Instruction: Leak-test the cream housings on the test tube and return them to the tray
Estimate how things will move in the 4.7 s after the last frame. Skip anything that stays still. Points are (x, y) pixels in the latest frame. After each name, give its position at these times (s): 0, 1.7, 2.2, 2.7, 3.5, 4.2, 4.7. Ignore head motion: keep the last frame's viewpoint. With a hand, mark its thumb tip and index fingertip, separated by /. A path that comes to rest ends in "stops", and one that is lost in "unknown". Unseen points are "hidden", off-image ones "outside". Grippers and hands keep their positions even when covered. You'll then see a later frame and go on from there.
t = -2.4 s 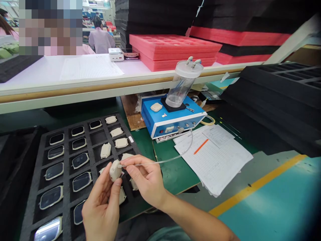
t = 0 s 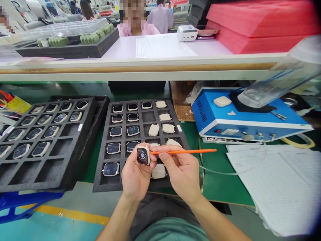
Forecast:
cream watch housing: (153, 130) (153, 130) (153, 130) (153, 130) (150, 125) (153, 152) (153, 152)
clear flexible test tube: (223, 173) (223, 173) (223, 173) (223, 173) (234, 171) (228, 174) (228, 174)
thin orange stick tool: (184, 152) hidden hidden (283, 154) (266, 160) stops

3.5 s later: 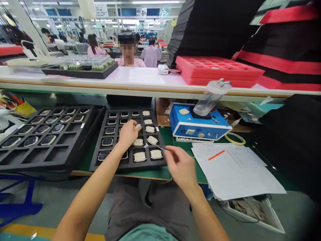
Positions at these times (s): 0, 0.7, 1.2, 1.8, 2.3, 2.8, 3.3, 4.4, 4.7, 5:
cream watch housing: (137, 127) (137, 141) (137, 141) (136, 143) (138, 139) (148, 137) stops
clear flexible test tube: (188, 155) (180, 152) (180, 152) (181, 153) (193, 144) (188, 145) (187, 146) (185, 146) (187, 145) (189, 145)
left hand: (140, 131)/(138, 128) (136, 139)/(136, 137) (137, 140)/(137, 138) (138, 136)/(138, 139) (143, 137)/(138, 136) (150, 139)/(148, 135) stops
right hand: (169, 151)/(167, 149) (144, 138)/(146, 142) (142, 140)/(143, 143) (149, 143)/(153, 148) (181, 137)/(179, 140) (163, 135)/(160, 135) (161, 136)/(158, 136) (161, 135)/(158, 135) (162, 133)/(158, 134) (162, 133)/(158, 134)

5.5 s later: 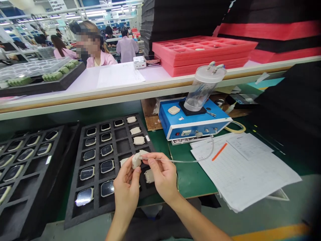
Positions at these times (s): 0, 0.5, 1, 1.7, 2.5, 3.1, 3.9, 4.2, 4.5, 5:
cream watch housing: (136, 160) (137, 161) (136, 160) (137, 160) (126, 154) (124, 146) stops
cream watch housing: (119, 123) (119, 123) (119, 123) (119, 123) (119, 123) (120, 125) (130, 163) (132, 162) stops
left hand: (140, 166)/(135, 156) (139, 167)/(136, 157) (140, 165)/(134, 155) (140, 164)/(134, 155) (126, 156)/(127, 148) (121, 126)/(122, 124) (134, 164)/(125, 158) (135, 165)/(131, 160) (137, 166)/(133, 160) (138, 168)/(133, 161)
right hand: (150, 158)/(146, 158) (149, 158)/(145, 158) (149, 156)/(145, 156) (150, 156)/(145, 156) (153, 159)/(150, 160) (151, 160)/(147, 161) stops

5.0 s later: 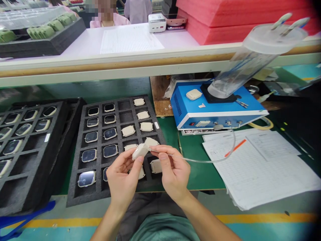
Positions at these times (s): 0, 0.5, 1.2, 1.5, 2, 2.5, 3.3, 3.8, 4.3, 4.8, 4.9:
cream watch housing: (140, 151) (140, 151) (141, 151) (142, 150) (141, 150) (140, 152) (141, 151) (141, 150) (118, 119) (126, 117) (126, 117)
clear flexible test tube: (204, 161) (204, 162) (204, 160) (207, 157) (208, 158) (206, 160) (207, 157) (207, 157) (212, 164) stops
left hand: (143, 157)/(138, 149) (143, 156)/(138, 149) (144, 157)/(139, 150) (144, 155)/(137, 148) (144, 155)/(137, 148) (145, 157)/(139, 150) (145, 156)/(137, 148) (144, 155)/(137, 148) (119, 124)/(120, 118) (111, 156)/(114, 152) (110, 179)/(115, 171)

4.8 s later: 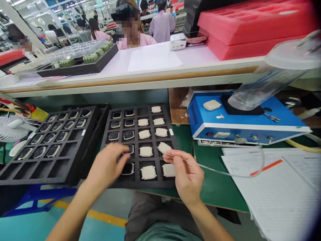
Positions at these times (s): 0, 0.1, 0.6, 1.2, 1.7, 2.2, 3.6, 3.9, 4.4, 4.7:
cream watch housing: (127, 169) (128, 169) (149, 154) (149, 152) (149, 152) (150, 151) (161, 147) (160, 148) stops
clear flexible test tube: (226, 173) (225, 173) (220, 172) (211, 165) (211, 164) (210, 164) (224, 165) (224, 165) (220, 167) (222, 165)
left hand: (130, 152)/(132, 149) (128, 170)/(132, 165) (147, 156)/(145, 146) (155, 154)/(148, 147) (155, 155)/(148, 148) (155, 155)/(149, 148) (163, 152)/(154, 144) (163, 153)/(154, 144) (163, 154)/(156, 146) (161, 153)/(153, 145)
right hand: (177, 156)/(170, 155) (176, 156)/(169, 156) (175, 156)/(168, 154) (168, 156)/(162, 154) (169, 155)/(163, 153) (169, 156)/(163, 153) (176, 150)/(169, 147) stops

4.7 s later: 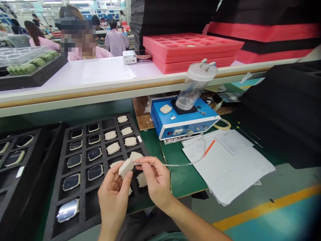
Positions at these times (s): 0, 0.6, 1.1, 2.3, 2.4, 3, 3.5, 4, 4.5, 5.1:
cream watch housing: (126, 167) (126, 166) (108, 128) stops
cream watch housing: (95, 172) (95, 172) (95, 172) (125, 168) stops
clear flexible test tube: (182, 165) (185, 167) (186, 171) (181, 170) (181, 169) (179, 170) (178, 170) (179, 169) (182, 166) (183, 165)
left hand: (132, 170)/(124, 163) (127, 165)/(125, 160) (109, 124)/(108, 122) (128, 172)/(119, 167) (128, 173)/(120, 168) (129, 173)/(120, 168) stops

